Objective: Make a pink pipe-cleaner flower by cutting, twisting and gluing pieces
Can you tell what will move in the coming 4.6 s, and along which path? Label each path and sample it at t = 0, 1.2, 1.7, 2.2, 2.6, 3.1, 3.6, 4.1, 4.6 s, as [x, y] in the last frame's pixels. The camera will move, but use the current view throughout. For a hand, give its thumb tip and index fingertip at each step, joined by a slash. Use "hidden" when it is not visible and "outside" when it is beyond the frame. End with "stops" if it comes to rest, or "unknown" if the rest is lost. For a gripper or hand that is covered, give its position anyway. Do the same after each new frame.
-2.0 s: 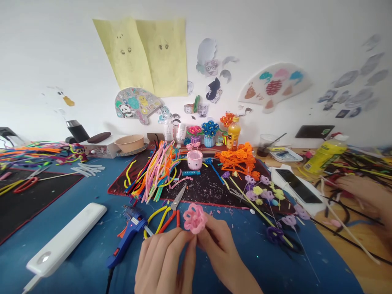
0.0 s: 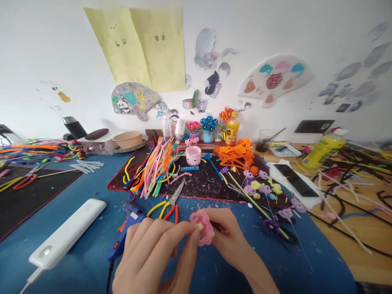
pink pipe-cleaner flower: [202, 226] [205, 231] [208, 231] [207, 174] [214, 170] [211, 173] [211, 175] [210, 175] [205, 170]
left hand: [193, 237]/[195, 232] [192, 238]/[199, 232] [197, 236]/[206, 234] [198, 179]/[200, 184] [210, 181]/[207, 165] [209, 176]/[207, 168] [205, 179]/[208, 177] [205, 176]/[206, 180] [207, 176]/[205, 174]
right hand: [196, 225]/[194, 240] [207, 229]/[203, 243] [209, 227]/[205, 240] [205, 178]/[203, 183] [209, 171]/[206, 173] [207, 173]/[209, 182] [209, 177]/[206, 181] [207, 177]/[206, 183] [207, 174]/[202, 180]

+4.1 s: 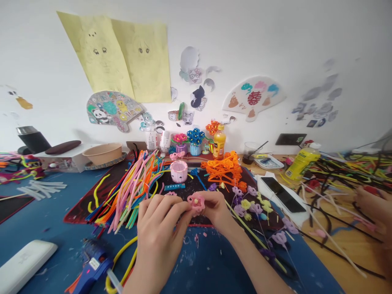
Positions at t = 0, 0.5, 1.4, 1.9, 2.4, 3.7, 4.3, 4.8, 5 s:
pink pipe-cleaner flower: [197, 203] [191, 197] [190, 199] [190, 199] [190, 200] [200, 212] [199, 209] [200, 210] [200, 212]
left hand: [190, 207]/[192, 211] [193, 206]/[190, 203] [192, 205]/[185, 204] [191, 206]/[185, 204] [193, 205]/[184, 207] [198, 217]/[195, 210] [195, 221]/[199, 216] [193, 225]/[201, 223] [193, 232]/[203, 225]
right hand: [192, 207]/[192, 213] [192, 202]/[187, 209] [196, 204]/[191, 210] [196, 203]/[190, 209] [197, 205]/[191, 213] [195, 222]/[196, 224] [197, 218]/[190, 218] [202, 222]/[192, 224] [201, 224]/[190, 224]

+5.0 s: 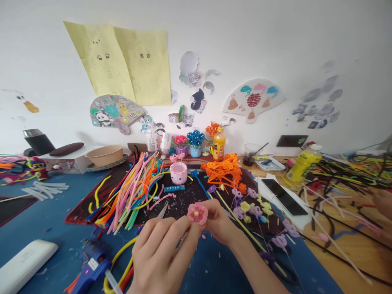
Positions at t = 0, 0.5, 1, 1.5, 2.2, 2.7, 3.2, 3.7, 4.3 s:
pink pipe-cleaner flower: [197, 213] [197, 213] [198, 213] [198, 211] [199, 206] [201, 207] [199, 208] [199, 205] [199, 211]
left hand: [189, 232]/[199, 226] [192, 235]/[198, 229] [192, 230]/[195, 225] [189, 228]/[196, 223] [192, 219]/[193, 218] [188, 219]/[194, 215] [192, 222]/[187, 219] [193, 219]/[191, 217] [197, 222]/[188, 218]
right hand: [198, 225]/[187, 225] [197, 228]/[191, 231] [193, 223]/[189, 224] [197, 222]/[190, 225] [196, 213]/[193, 220] [202, 213]/[193, 222] [197, 208]/[197, 219] [199, 210]/[195, 214] [201, 216]/[194, 221]

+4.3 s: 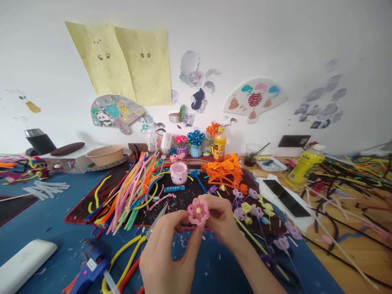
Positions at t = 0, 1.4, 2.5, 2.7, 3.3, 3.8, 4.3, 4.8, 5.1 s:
pink pipe-cleaner flower: [198, 212] [196, 212] [187, 208] [189, 208] [185, 210] stops
left hand: [197, 224]/[188, 219] [198, 223]/[187, 219] [182, 227]/[187, 219] [184, 228]/[186, 223] [181, 214]/[177, 212] [183, 212]/[176, 204] [181, 212]/[178, 203] stops
right hand: [201, 217]/[194, 222] [201, 219]/[190, 221] [191, 228]/[188, 200] [194, 218]/[190, 199] [189, 223]/[190, 196] [192, 207]/[187, 203] [190, 205]/[187, 203] [191, 206]/[189, 206] [191, 206]/[189, 207]

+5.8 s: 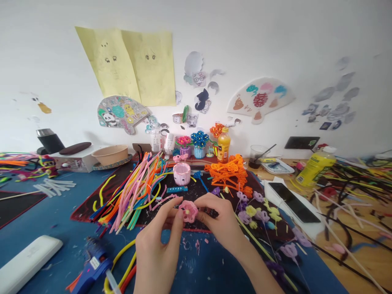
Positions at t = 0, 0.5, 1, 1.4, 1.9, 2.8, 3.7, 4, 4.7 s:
pink pipe-cleaner flower: [188, 212] [183, 211] [207, 189] [208, 162] [207, 159] [210, 161] [211, 162] [212, 164] [213, 166]
blue lighter: [177, 189] [177, 189] [177, 189] [184, 187] [184, 175] [181, 191] [190, 192] [187, 190] [195, 192]
left hand: [184, 216]/[182, 202] [177, 214]/[177, 204] [169, 207]/[175, 201] [185, 191]/[181, 188] [181, 180]/[184, 180] [180, 181]/[181, 204] [190, 188]/[189, 213] [183, 185]/[186, 212] [192, 190]/[190, 214]
right hand: [190, 211]/[188, 216] [195, 199]/[194, 223] [218, 174]/[215, 181] [221, 141]/[219, 152] [219, 138]/[217, 150] [216, 142]/[214, 152] [218, 143]/[216, 152] [217, 143]/[218, 154] [217, 144]/[218, 156]

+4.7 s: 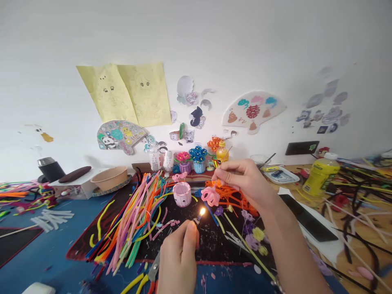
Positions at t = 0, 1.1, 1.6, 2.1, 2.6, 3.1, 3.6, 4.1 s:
pink pipe-cleaner flower: [211, 196] [206, 198] [212, 190] [208, 177] [188, 231] [169, 290] [197, 275] [201, 257]
blue lighter: [196, 223] [199, 216] [185, 227] [174, 217] [166, 231] stops
left hand: [192, 222]/[193, 250] [194, 215]/[198, 244] [185, 230]/[186, 244] [164, 220]/[169, 207] [186, 246]/[183, 231] outside outside [197, 275]/[201, 270]
right hand: [213, 172]/[215, 183] [207, 175]/[210, 187] [215, 166]/[217, 178] [205, 171]/[214, 174] [186, 228]/[199, 246] outside/[191, 288] outside [196, 261]/[195, 272]

